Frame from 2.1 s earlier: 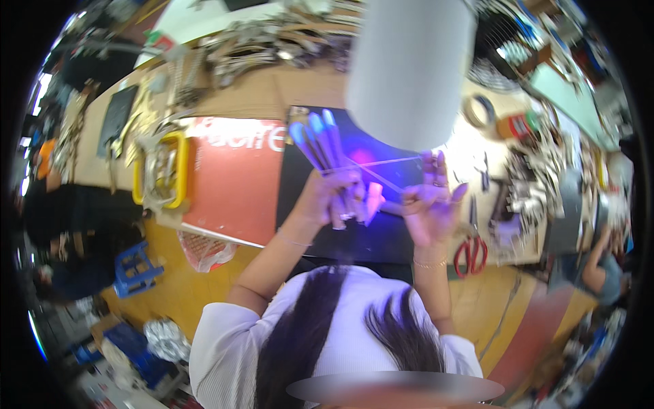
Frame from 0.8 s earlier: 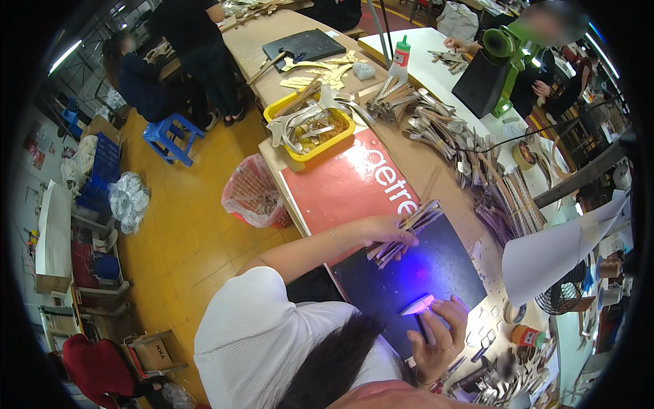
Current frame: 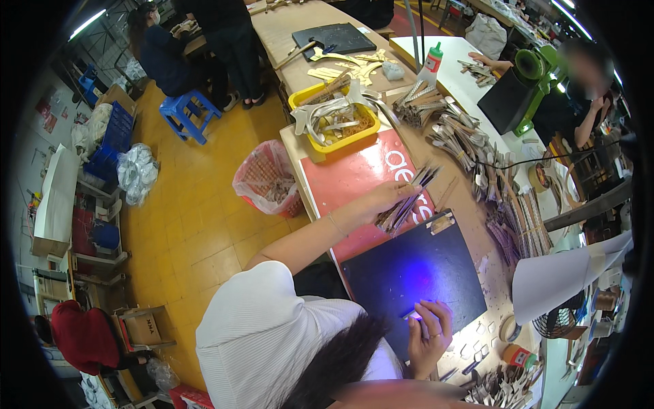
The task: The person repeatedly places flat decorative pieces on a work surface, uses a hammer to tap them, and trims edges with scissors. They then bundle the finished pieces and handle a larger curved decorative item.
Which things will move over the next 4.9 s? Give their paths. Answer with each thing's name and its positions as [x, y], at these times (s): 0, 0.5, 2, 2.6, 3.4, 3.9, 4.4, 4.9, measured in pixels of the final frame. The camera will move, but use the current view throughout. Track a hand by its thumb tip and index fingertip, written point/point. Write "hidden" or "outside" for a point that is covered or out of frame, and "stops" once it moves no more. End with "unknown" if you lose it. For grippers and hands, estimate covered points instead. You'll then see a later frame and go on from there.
bundle of braided metallic straps: [406, 201] [401, 182] [426, 231] [435, 250] [439, 265] [441, 267] [424, 255] [424, 252]
yellow rubber band: hidden hidden [420, 240] [432, 254] [437, 277] [432, 284] [426, 253] [431, 255]
left hand: [419, 184]/[416, 198] [405, 162]/[413, 180] [401, 184]/[446, 241] [424, 204]/[463, 252] [442, 263]/[454, 255] [438, 282]/[452, 256] [429, 238]/[436, 246] [437, 247]/[441, 243]
right hand: [408, 317]/[416, 306] [407, 314]/[413, 304] [408, 313]/[417, 306] [416, 313]/[424, 307] [438, 293]/[454, 290] [436, 290]/[451, 288] [435, 303]/[442, 306] [416, 316]/[424, 310]

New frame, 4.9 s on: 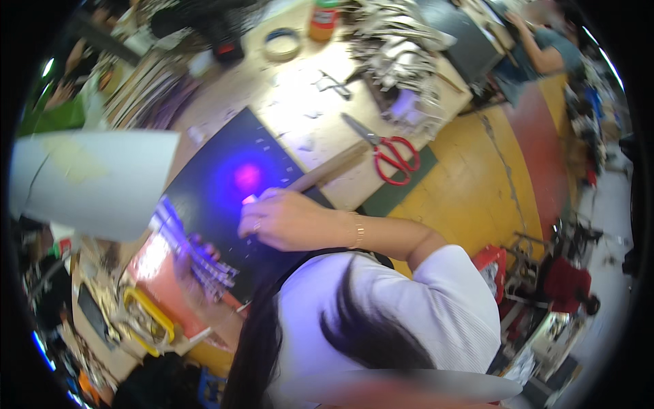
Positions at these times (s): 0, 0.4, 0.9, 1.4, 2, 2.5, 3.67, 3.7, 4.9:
bundle of braided metallic straps: [192, 251] [197, 254] [196, 246] [196, 240] [190, 238] [189, 238] [183, 241] [184, 240] [190, 231]
small white paper label: hidden hidden hidden hidden [197, 193] [208, 225] [210, 222] [211, 221] [216, 236]
yellow rubber band: [188, 255] [189, 247] [192, 244] [188, 236] [185, 235] [187, 239] [184, 242] [185, 241] [186, 227]
left hand: [179, 248]/[181, 224] [188, 248]/[193, 238] [194, 246]/[194, 235] [199, 250]/[188, 229] [195, 246]/[183, 226] [202, 228]/[182, 224] [198, 227]/[175, 228] [199, 226]/[175, 228] [201, 240]/[181, 217]
right hand: [259, 238]/[248, 234] [269, 240]/[260, 239] [213, 135]/[214, 129] [202, 112]/[204, 104] [193, 194]/[192, 186] [211, 231]/[205, 218] [214, 220]/[218, 214] [216, 218]/[220, 212] [213, 233]/[216, 214]

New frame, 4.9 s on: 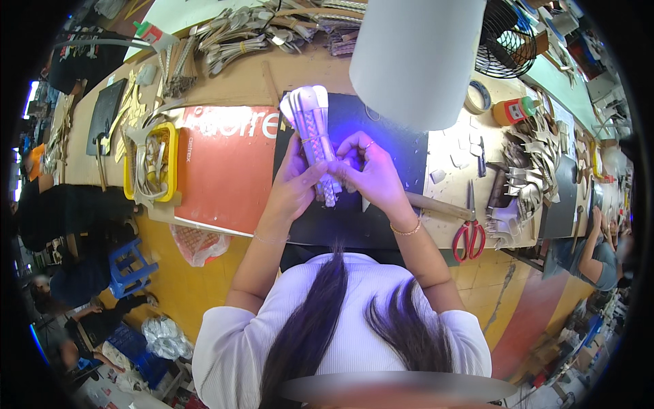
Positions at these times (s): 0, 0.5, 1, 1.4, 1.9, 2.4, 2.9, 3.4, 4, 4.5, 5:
bundle of braided metallic straps: [315, 143] [324, 139] [199, 159] [186, 167] [152, 190] [148, 207] [137, 219] [130, 231] [125, 233] [113, 234] [100, 234]
small white paper label: [329, 170] [336, 165] [210, 167] [195, 172] hidden hidden hidden hidden hidden hidden hidden
yellow rubber band: [315, 137] [247, 144] [191, 155] [180, 164] [147, 189] hidden hidden hidden hidden hidden hidden
left hand: [323, 161]/[312, 125] [308, 159]/[316, 124] [201, 158]/[209, 140] [194, 161]/[187, 157] [160, 182]/[159, 182] [140, 206]/[141, 204] [127, 230]/[125, 208] [124, 244]/[115, 216] [121, 242]/[112, 214] [108, 250]/[104, 226] [96, 255]/[105, 240]
right hand: [329, 165]/[343, 154] [341, 162]/[341, 155] [352, 157]/[357, 157] [354, 158]/[359, 158] [353, 161]/[357, 161] [357, 160]/[360, 160] [361, 158]/[363, 159] unknown

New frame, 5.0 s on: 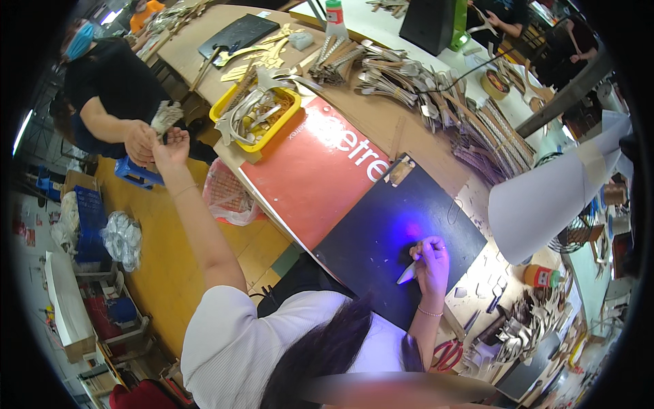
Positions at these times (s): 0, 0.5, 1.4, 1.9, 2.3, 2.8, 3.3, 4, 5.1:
stack of curved metallic sandal uppers: [528, 323] [528, 323] [528, 323] [528, 323] [528, 323] [523, 328] [518, 329] [515, 329] [519, 342]
left hand: [145, 130]/[161, 127] [99, 139]/[125, 80] [391, 358]/[456, 341] [493, 326]/[502, 318] [533, 318]/[542, 305] [536, 317]/[541, 297] [536, 315]/[536, 304] [539, 312]/[536, 317] [532, 310]/[525, 314]
right hand: [425, 243]/[425, 244] [411, 241]/[409, 241] [550, 349]/[553, 342] [536, 352]/[546, 343] [539, 333]/[541, 328] [554, 305]/[554, 311] [543, 291]/[548, 304] [531, 304]/[542, 308] [532, 334]/[545, 322]

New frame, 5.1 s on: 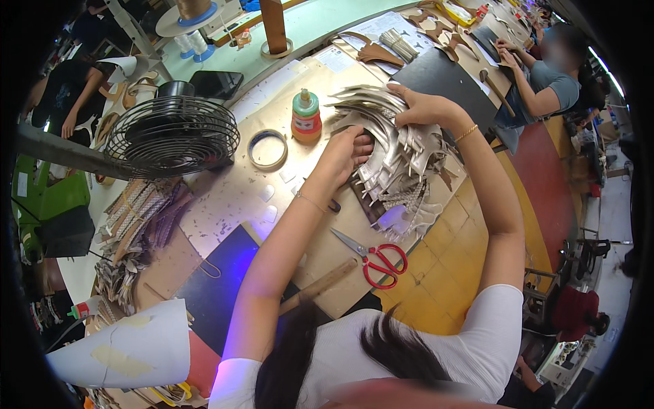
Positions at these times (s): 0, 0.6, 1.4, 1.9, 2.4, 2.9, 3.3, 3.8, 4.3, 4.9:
stack of curved metallic sandal uppers: [399, 158] [390, 167] [392, 172] [398, 174] [396, 169] [402, 150] [465, 189] [452, 174] [419, 194] [412, 218]
left hand: [360, 125]/[366, 131] [355, 115]/[369, 126] [384, 180]/[388, 185] [389, 160]/[388, 176] [403, 164]/[406, 170] [413, 179]/[408, 152] [456, 114]/[456, 91] [386, 68]/[405, 55] [373, 141]/[401, 130] [379, 196]/[408, 179]
right hand: [397, 125]/[390, 89] [377, 145]/[378, 93] [390, 160]/[405, 111] [383, 156]/[398, 162] [395, 149]/[388, 169] [407, 170]/[410, 141] [444, 107]/[441, 82] [604, 93]/[583, 75] [454, 154]/[453, 154] [437, 167]/[435, 160]

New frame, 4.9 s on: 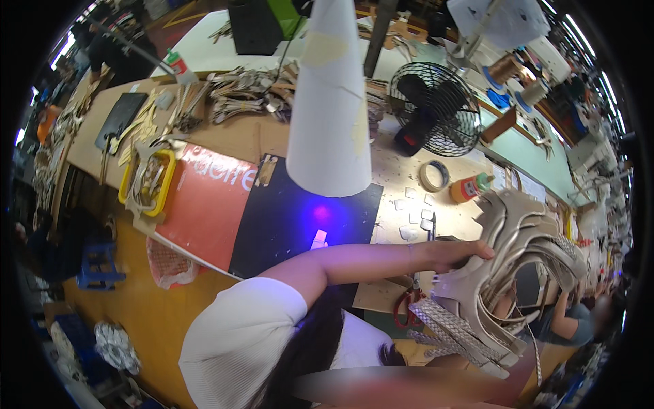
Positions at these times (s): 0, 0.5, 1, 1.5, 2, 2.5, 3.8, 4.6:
stack of curved metallic sandal uppers: [496, 276] [482, 265] [472, 274] [455, 309] [453, 317] [435, 330] [387, 242] [383, 223]
yellow rubber band: [333, 180] [333, 180] [333, 180] [333, 180] [333, 180] [337, 177] [431, 271] [506, 269]
left hand: [490, 252]/[496, 265] [476, 241]/[476, 260] [468, 250]/[475, 269] [451, 270]/[459, 285] [456, 265]/[466, 287] [438, 282]/[463, 291] [347, 209]/[360, 218] [350, 213]/[375, 200]
right hand: [498, 283]/[498, 280] [497, 276]/[498, 270] [490, 290]/[493, 279] [464, 320]/[476, 300] [463, 319]/[469, 306] [352, 164]/[356, 163] [426, 252]/[441, 226] [478, 262]/[503, 236]

